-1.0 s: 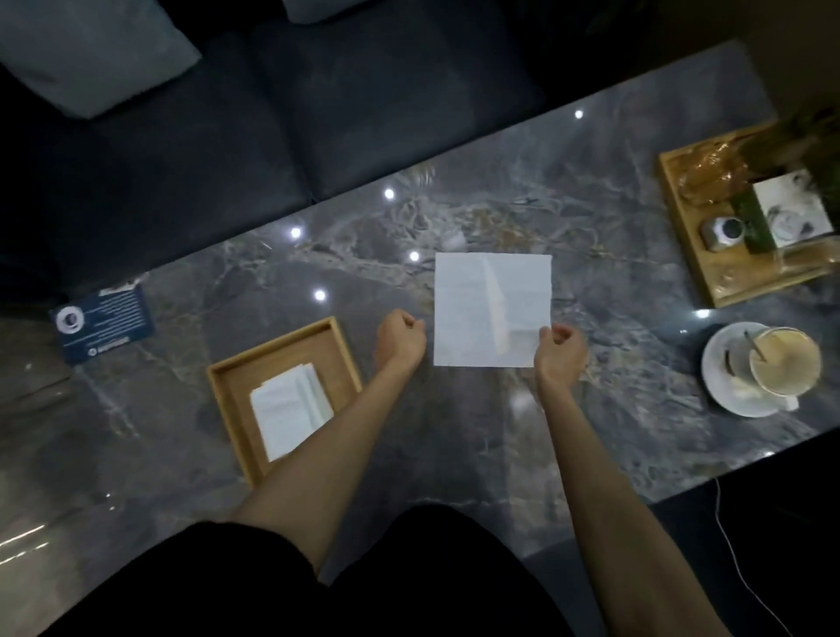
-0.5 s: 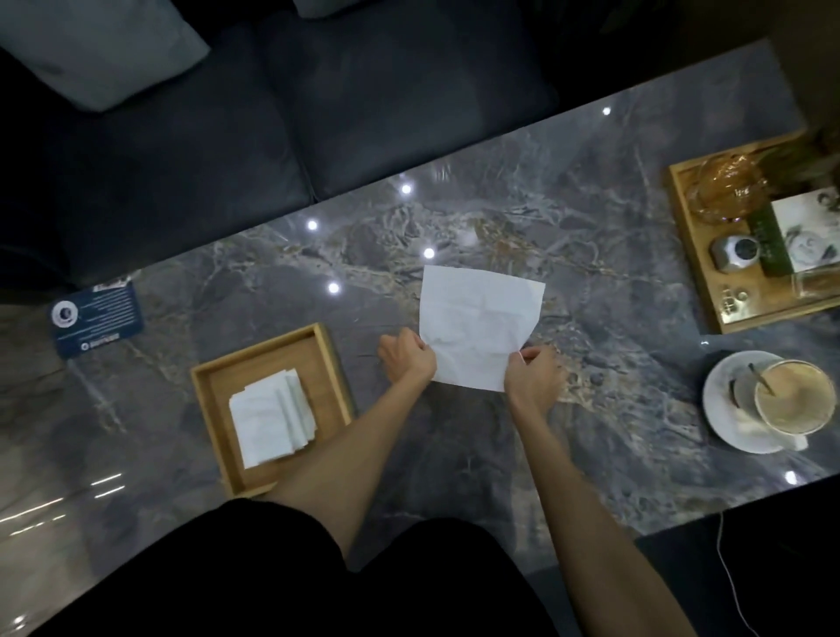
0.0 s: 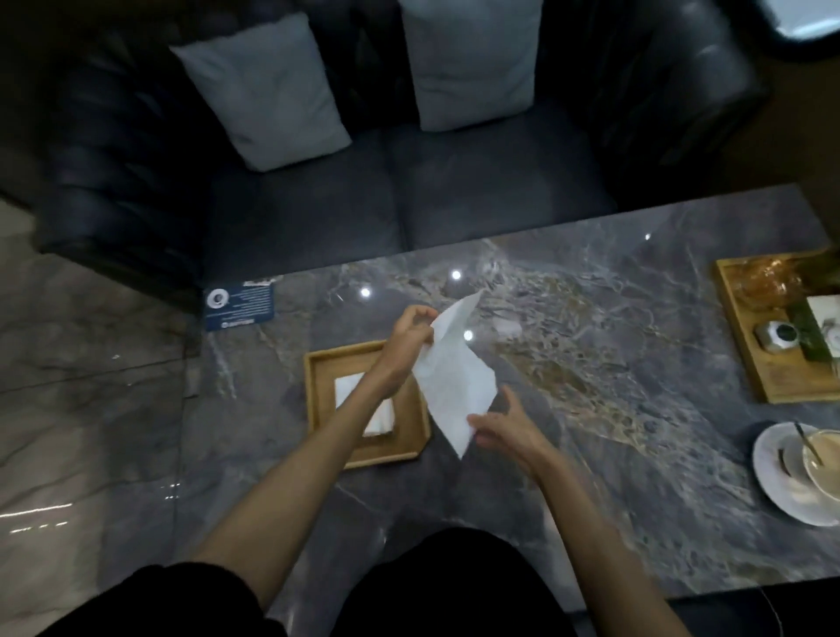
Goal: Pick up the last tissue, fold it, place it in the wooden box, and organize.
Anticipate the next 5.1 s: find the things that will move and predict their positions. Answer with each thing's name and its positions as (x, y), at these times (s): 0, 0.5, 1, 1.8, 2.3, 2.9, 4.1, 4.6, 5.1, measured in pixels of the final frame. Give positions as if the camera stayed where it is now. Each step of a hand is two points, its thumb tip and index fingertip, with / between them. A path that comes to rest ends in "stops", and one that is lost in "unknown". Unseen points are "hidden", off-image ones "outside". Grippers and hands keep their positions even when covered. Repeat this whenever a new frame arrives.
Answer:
white paper tissue: (454, 374) (106, 375) outside (15, 203) outside outside outside outside outside
left hand: (435, 331)/(441, 321) outside outside outside unknown
right hand: (466, 420)/(502, 388) (171, 351)/(196, 259) outside (50, 15)/outside unknown

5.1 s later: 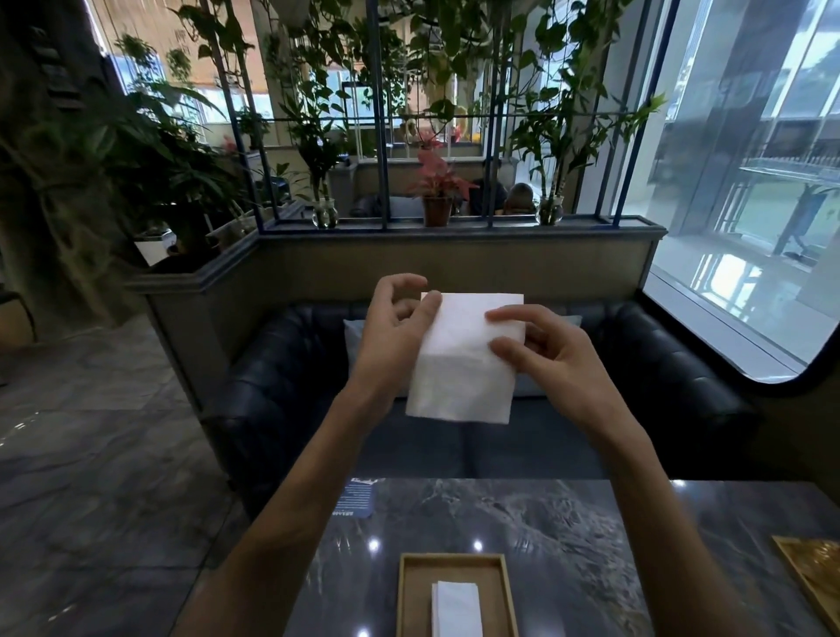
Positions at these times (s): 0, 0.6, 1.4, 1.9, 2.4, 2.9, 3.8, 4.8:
white paper tissue: (466, 357) (467, 340) (481, 340) (457, 437) (459, 603) (456, 619) (455, 614) (463, 624)
left hand: (440, 293)/(429, 280) (448, 329)/(450, 322) (433, 380)/(458, 344) (437, 430)/(440, 433) (442, 592)/(444, 591) (445, 602)/(428, 595) (453, 633)/(426, 578) outside/(403, 633)
right hand: (496, 341)/(489, 314) (499, 323)/(492, 317) (500, 341)/(491, 330) (466, 430)/(464, 416) (469, 597)/(474, 601) (467, 602)/(478, 594) (459, 625)/(474, 583) outside/(523, 635)

